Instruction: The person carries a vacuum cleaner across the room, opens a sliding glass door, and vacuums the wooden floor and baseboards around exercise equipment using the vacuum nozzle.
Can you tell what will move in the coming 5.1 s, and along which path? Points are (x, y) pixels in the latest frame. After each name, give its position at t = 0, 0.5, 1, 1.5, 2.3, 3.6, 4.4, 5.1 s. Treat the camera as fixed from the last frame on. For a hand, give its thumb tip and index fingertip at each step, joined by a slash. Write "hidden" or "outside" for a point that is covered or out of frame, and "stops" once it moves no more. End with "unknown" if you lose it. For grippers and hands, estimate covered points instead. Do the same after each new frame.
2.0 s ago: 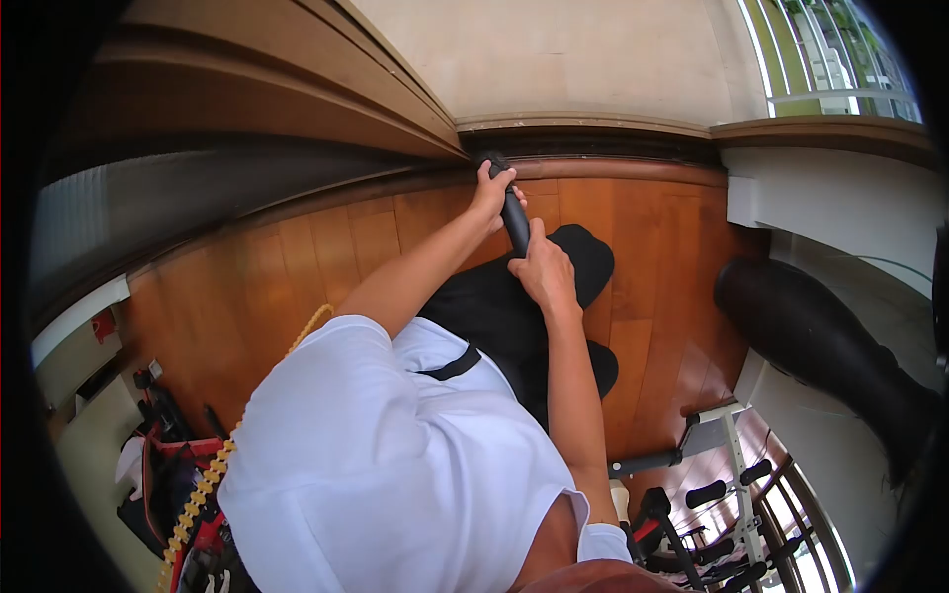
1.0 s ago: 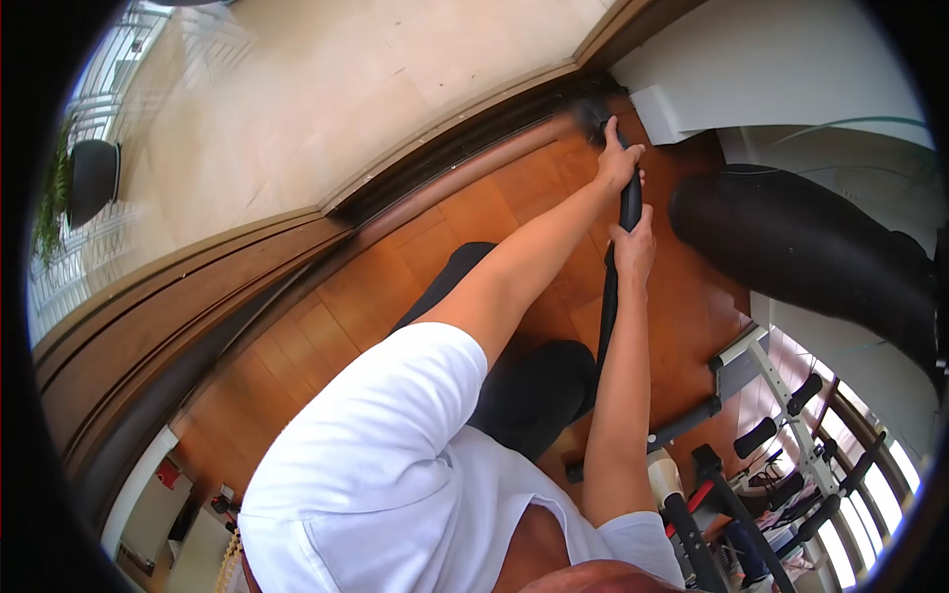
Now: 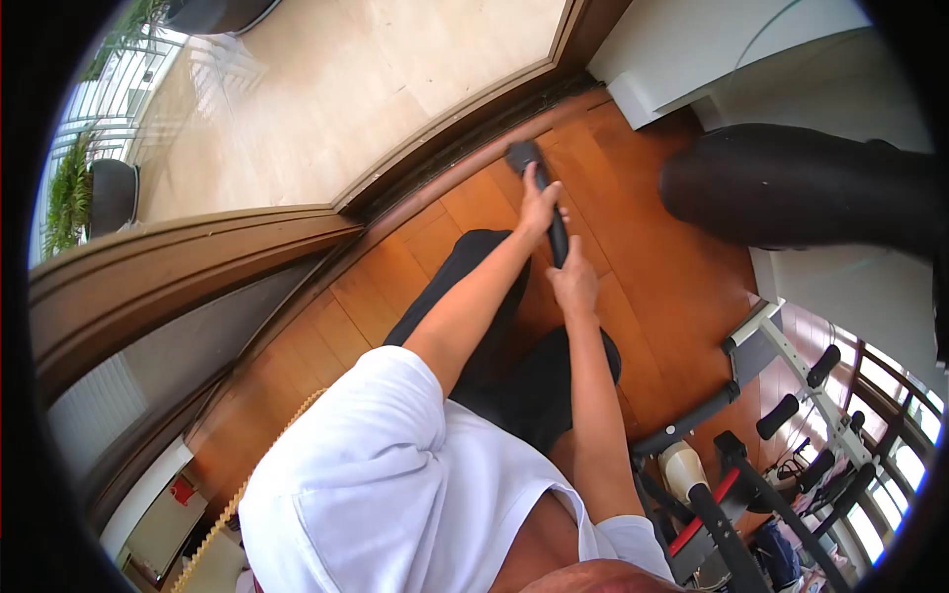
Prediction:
black vacuum hose with brush nozzle: (558, 237) (495, 248) (514, 255) (448, 300) (306, 375) (246, 405) (237, 428) (245, 429)
left hand: (559, 184)/(533, 163) (525, 221)/(484, 180) (524, 188)/(521, 185) (486, 252)/(501, 206) (334, 335)/(346, 300) (260, 381)/(258, 352) (248, 400)/(253, 375) (231, 449)/(236, 419)
right hand: (554, 270)/(571, 249) (493, 258)/(509, 242) (505, 336)/(535, 292) (434, 348)/(445, 322) (293, 410)/(311, 391) (250, 429)/(258, 417) (226, 448)/(242, 435) (246, 411)/(254, 407)

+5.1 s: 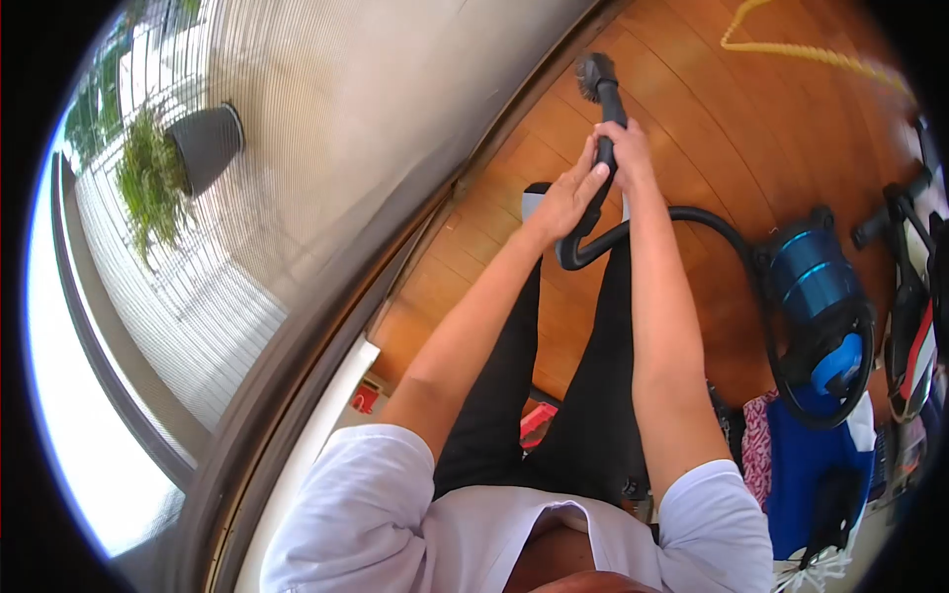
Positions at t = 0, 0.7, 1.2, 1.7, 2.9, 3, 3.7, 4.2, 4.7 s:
black vacuum hose with brush nozzle: (607, 148) (531, 144) (475, 228) (485, 240) (443, 283) (442, 284) (503, 232) (484, 233) (463, 291)
left hand: (604, 170)/(586, 138) (535, 168)/(523, 151) (491, 248)/(478, 231) (502, 259)/(487, 242) (457, 303)/(444, 286) (457, 304)/(444, 287) (508, 251)/(499, 237) (493, 248)/(484, 234) (474, 309)/(462, 290)
right hand: (598, 125)/(604, 121) (535, 96)/(557, 80) (477, 190)/(496, 167) (481, 200)/(496, 176) (438, 263)/(448, 242) (437, 265)/(447, 244) (514, 187)/(532, 169) (494, 195)/(515, 183) (453, 260)/(478, 240)

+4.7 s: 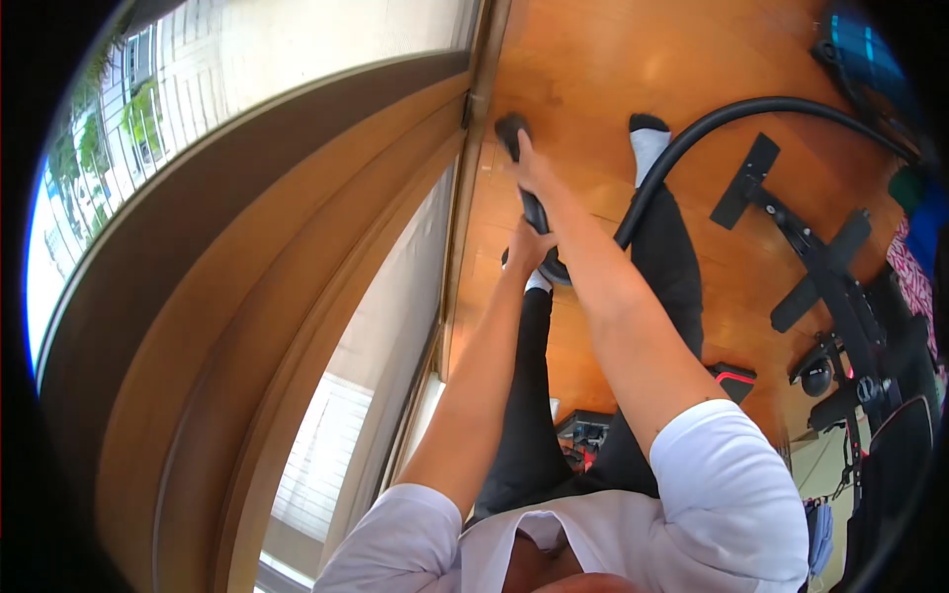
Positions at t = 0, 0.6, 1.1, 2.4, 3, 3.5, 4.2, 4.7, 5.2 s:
black vacuum hose with brush nozzle: (532, 208) (807, 94) hidden hidden hidden hidden hidden hidden hidden
left hand: (560, 228)/(531, 213) (839, 142)/(795, 121) unknown
right hand: (499, 162)/(525, 126) (807, 209)/(800, 136) unknown

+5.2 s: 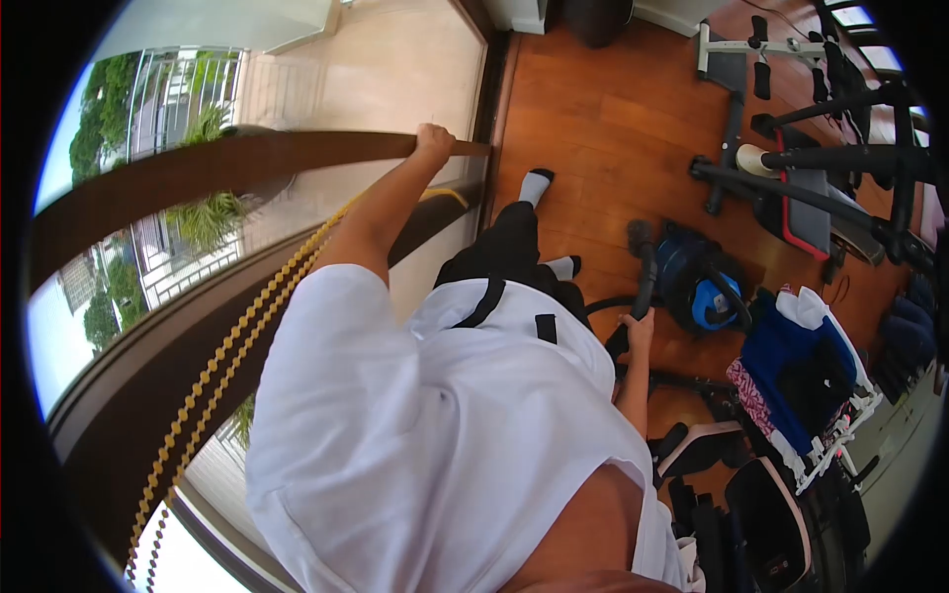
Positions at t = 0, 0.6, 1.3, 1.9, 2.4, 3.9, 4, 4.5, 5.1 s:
black vacuum hose with brush nozzle: (645, 294) (630, 293) (623, 298) (611, 379) (563, 453) (487, 323) (486, 333) (492, 310) (489, 337)
brown-framed sliding door: (252, 208) (317, 47) (405, 64) (521, 158) hidden hidden hidden hidden hidden
left hand: (437, 151)/(438, 148) (455, 26)/(455, 25) outside (589, 250)/(614, 248) (567, 416)/(588, 423) (522, 297)/(521, 299) (515, 310)/(514, 312) (546, 284)/(539, 284) (519, 310)/(517, 317)
right hand: (623, 318)/(637, 308) (608, 312)/(624, 303) (603, 317)/(623, 313) (590, 385)/(600, 385) (570, 445)/(569, 442) (485, 339)/(481, 333) (482, 350)/(478, 345) (498, 318)/(492, 313) (487, 350)/(483, 346)

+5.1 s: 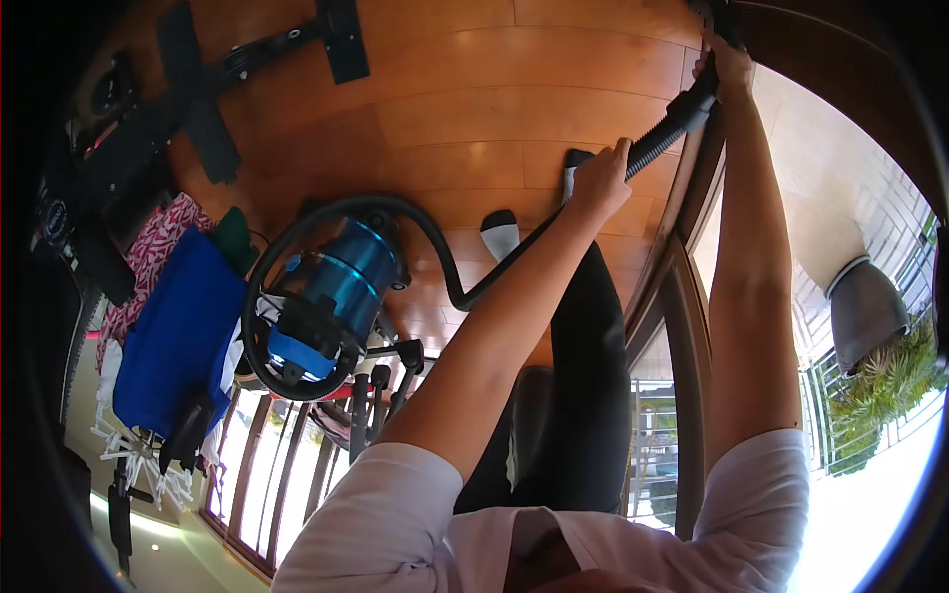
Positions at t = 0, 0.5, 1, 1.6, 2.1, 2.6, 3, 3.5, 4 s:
black vacuum hose with brush nozzle: (700, 95) (708, 116) (711, 36) outside hidden hidden hidden hidden outside
left hand: (618, 181)/(621, 150) (622, 219)/(622, 182) (629, 116)/(632, 82) (548, 32)/(544, 2) outside outside outside unknown
right hand: (700, 35)/(709, 47) (702, 59)/(714, 67) outside outside unknown

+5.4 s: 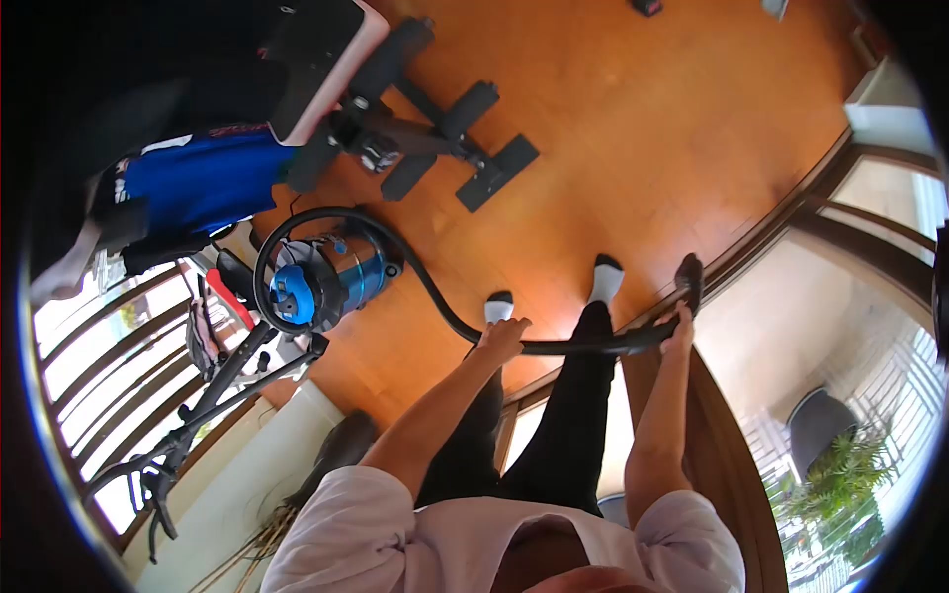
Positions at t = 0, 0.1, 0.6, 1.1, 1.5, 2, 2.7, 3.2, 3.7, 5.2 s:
black vacuum hose with brush nozzle: (660, 331) (666, 336) (680, 306) (701, 316) (588, 356) (309, 504) (302, 464) (305, 412) (343, 357) (324, 383)
right hand: (681, 301)/(678, 308) (680, 308)/(677, 314) (653, 294)/(654, 305) (686, 302)/(689, 309) (560, 389)/(579, 356) (324, 516)/(307, 501) (312, 472)/(304, 455) (311, 419)/(307, 408) (349, 360)/(345, 354) (331, 386)/(327, 380)

